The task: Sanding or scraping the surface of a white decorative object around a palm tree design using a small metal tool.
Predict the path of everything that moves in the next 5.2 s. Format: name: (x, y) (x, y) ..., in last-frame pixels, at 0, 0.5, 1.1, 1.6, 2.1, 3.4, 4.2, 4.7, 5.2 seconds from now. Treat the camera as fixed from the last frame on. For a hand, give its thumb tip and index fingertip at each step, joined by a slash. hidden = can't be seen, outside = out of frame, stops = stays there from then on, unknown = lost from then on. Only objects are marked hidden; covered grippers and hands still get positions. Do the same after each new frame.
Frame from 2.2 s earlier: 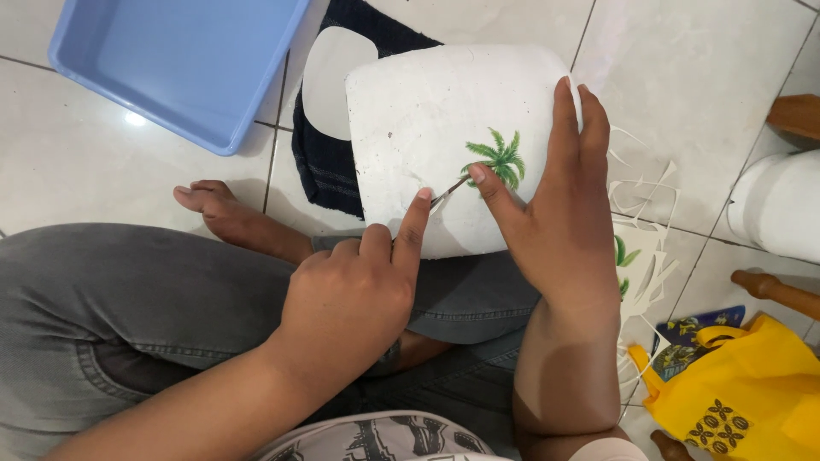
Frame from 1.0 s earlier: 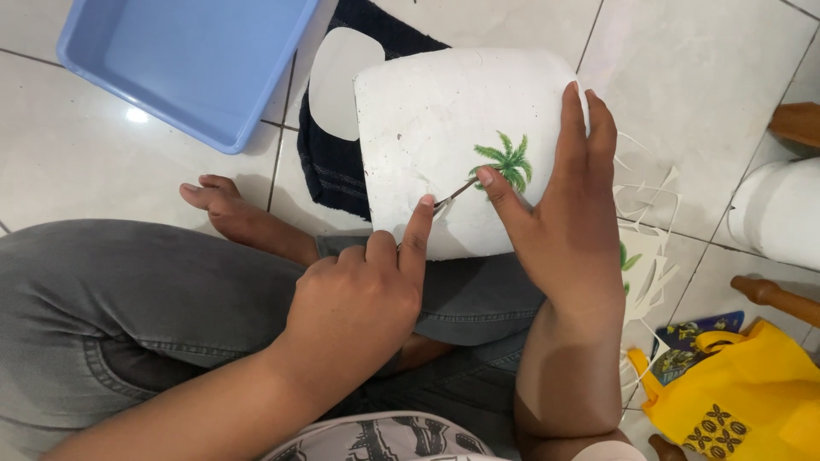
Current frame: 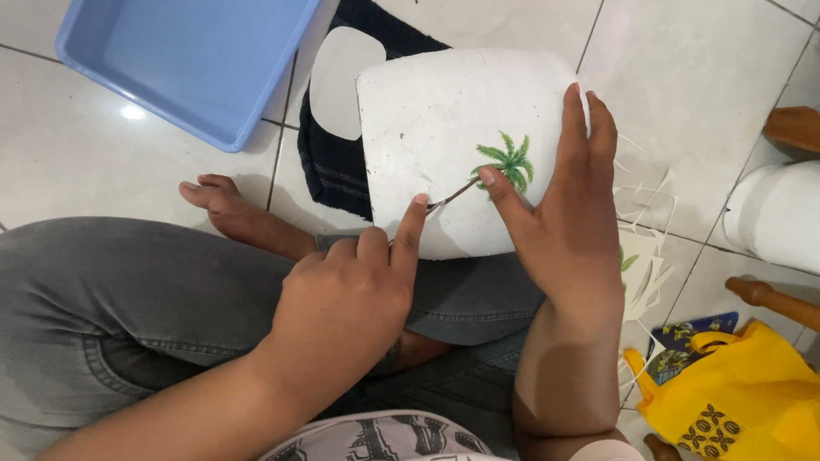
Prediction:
small metal craft knife: (428, 209) (424, 205) (431, 202) (430, 200) (433, 198) (432, 195) (430, 192) (440, 194) (441, 190)
left hand: (374, 259)/(410, 187) (370, 248)/(406, 176) (373, 242)/(414, 177) (377, 241)/(416, 173) (379, 239)/(418, 172) (389, 222)/(414, 177) (380, 216)/(418, 175) (386, 212)/(431, 171) (389, 211)/(428, 167)

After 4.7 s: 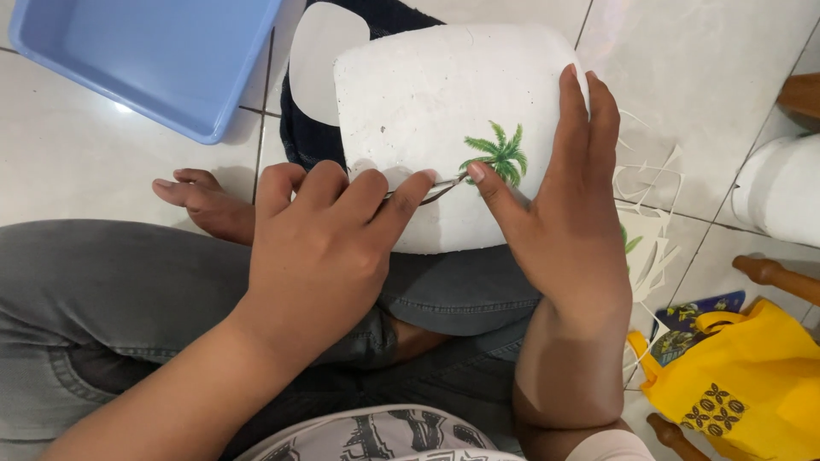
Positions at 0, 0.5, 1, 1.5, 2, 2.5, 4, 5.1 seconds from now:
left hand: (376, 209)/(422, 164) (378, 207)/(419, 160) (384, 208)/(418, 161) (383, 204)/(410, 159) (384, 203)/(409, 159) (384, 206)/(408, 160) (383, 185)/(415, 152) (386, 201)/(408, 157)

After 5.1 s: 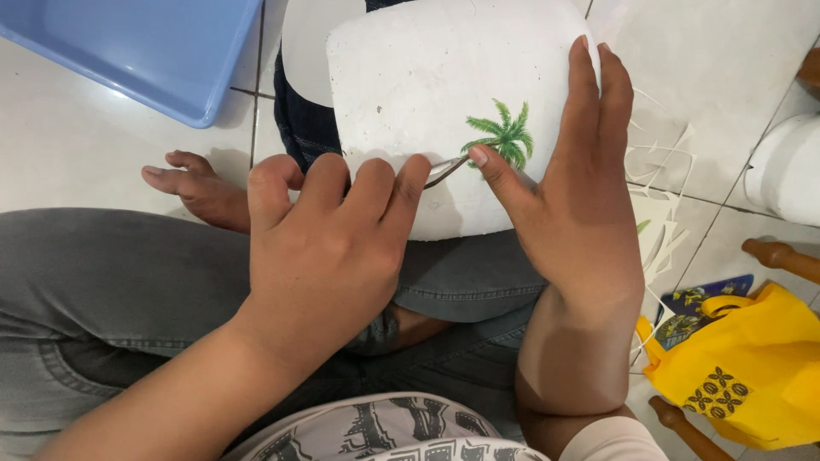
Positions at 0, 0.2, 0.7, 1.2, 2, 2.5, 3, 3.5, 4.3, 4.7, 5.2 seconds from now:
left hand: (382, 190)/(405, 142) (385, 198)/(408, 147) (387, 211)/(414, 153) (388, 218)/(417, 158) (380, 215)/(407, 157) (387, 213)/(417, 158) (385, 216)/(412, 161) (375, 212)/(400, 159) (384, 205)/(408, 157) (391, 206)/(421, 148) (391, 204)/(419, 148)

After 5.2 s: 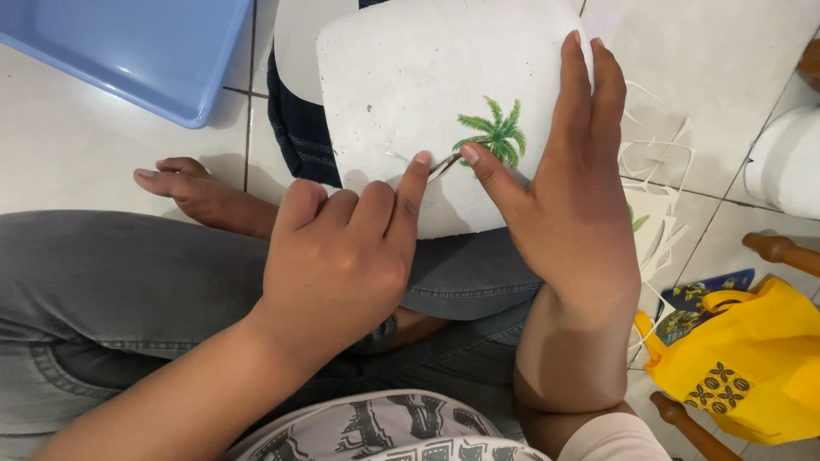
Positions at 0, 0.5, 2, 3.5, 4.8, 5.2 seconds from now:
white pot with palm tree design: (451, 111) (453, 112) (457, 118) (385, 109) stops
small metal craft knife: (433, 170) (433, 171) (362, 154) (363, 137) stops
left hand: (385, 202)/(411, 145) (382, 206)/(412, 149) (345, 177)/(340, 160) (316, 200)/(345, 118) (311, 193)/(341, 116) (312, 195)/(340, 117)
right hand: (465, 154)/(570, 49) (466, 153)/(575, 47) (584, 98)/(596, 38) (496, 145)/(495, 111) stops

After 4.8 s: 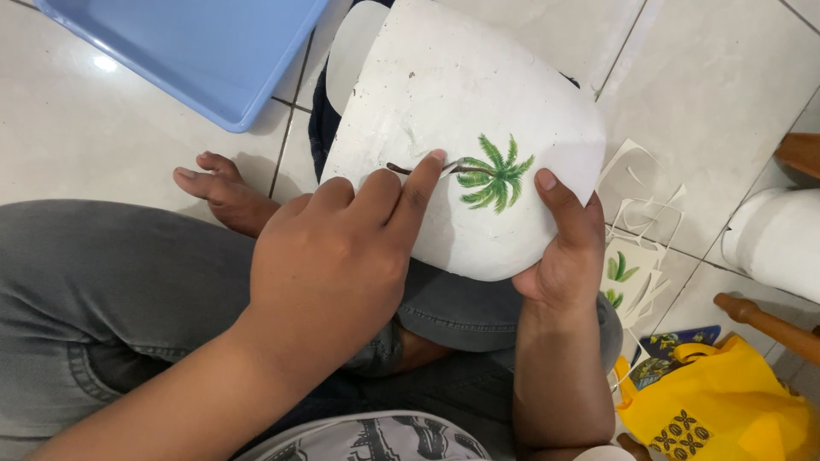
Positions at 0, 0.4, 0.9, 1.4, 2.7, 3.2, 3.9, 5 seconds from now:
white pot with palm tree design: (461, 141) (461, 142) (459, 142) (460, 141) (471, 139) (469, 138) (469, 141) (480, 139)
small metal craft knife: (445, 169) (444, 171) (446, 175) (443, 177) (424, 194) (398, 138) (396, 141) (386, 145)
left hand: (386, 215)/(429, 148) (386, 217)/(427, 148) (398, 228)/(424, 161) (395, 227)/(421, 161) (368, 229)/(402, 179) (448, 187)/(386, 143) (435, 186)/(385, 149) (377, 160)/(378, 124)
right hand: (549, 186)/(544, 152) (550, 187)/(544, 152) (550, 186)/(546, 151) (549, 184)/(547, 150) (549, 180)/(548, 145) (545, 179)/(539, 139) (540, 177)/(535, 139) (551, 168)/(548, 127)

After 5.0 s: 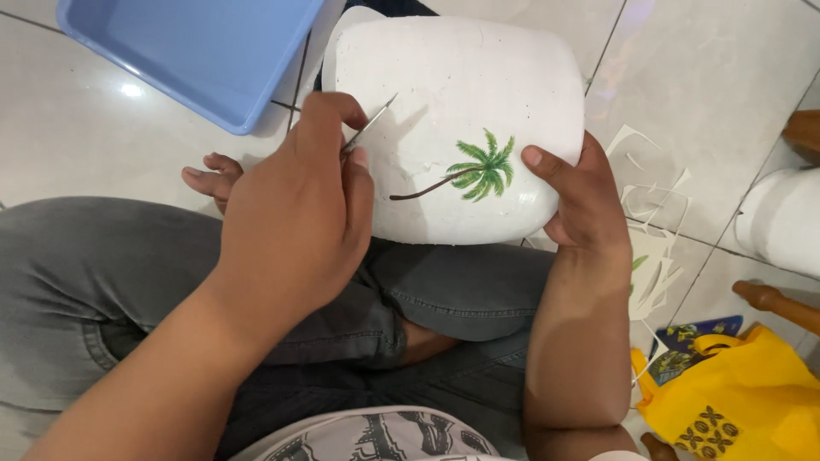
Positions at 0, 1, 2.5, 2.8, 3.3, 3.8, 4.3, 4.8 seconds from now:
small metal craft knife: (356, 136) (444, 145) (471, 168) stops
left hand: (349, 151)/(346, 116) (386, 170)/(434, 128) (416, 174)/(446, 148) (414, 180)/(448, 151) (416, 176)/(449, 149) (415, 177)/(448, 148) (406, 179)/(439, 150) (406, 183)/(440, 150)
right hand: (533, 158)/(531, 121) (562, 165)/(554, 111) (520, 185)/(558, 93) stops

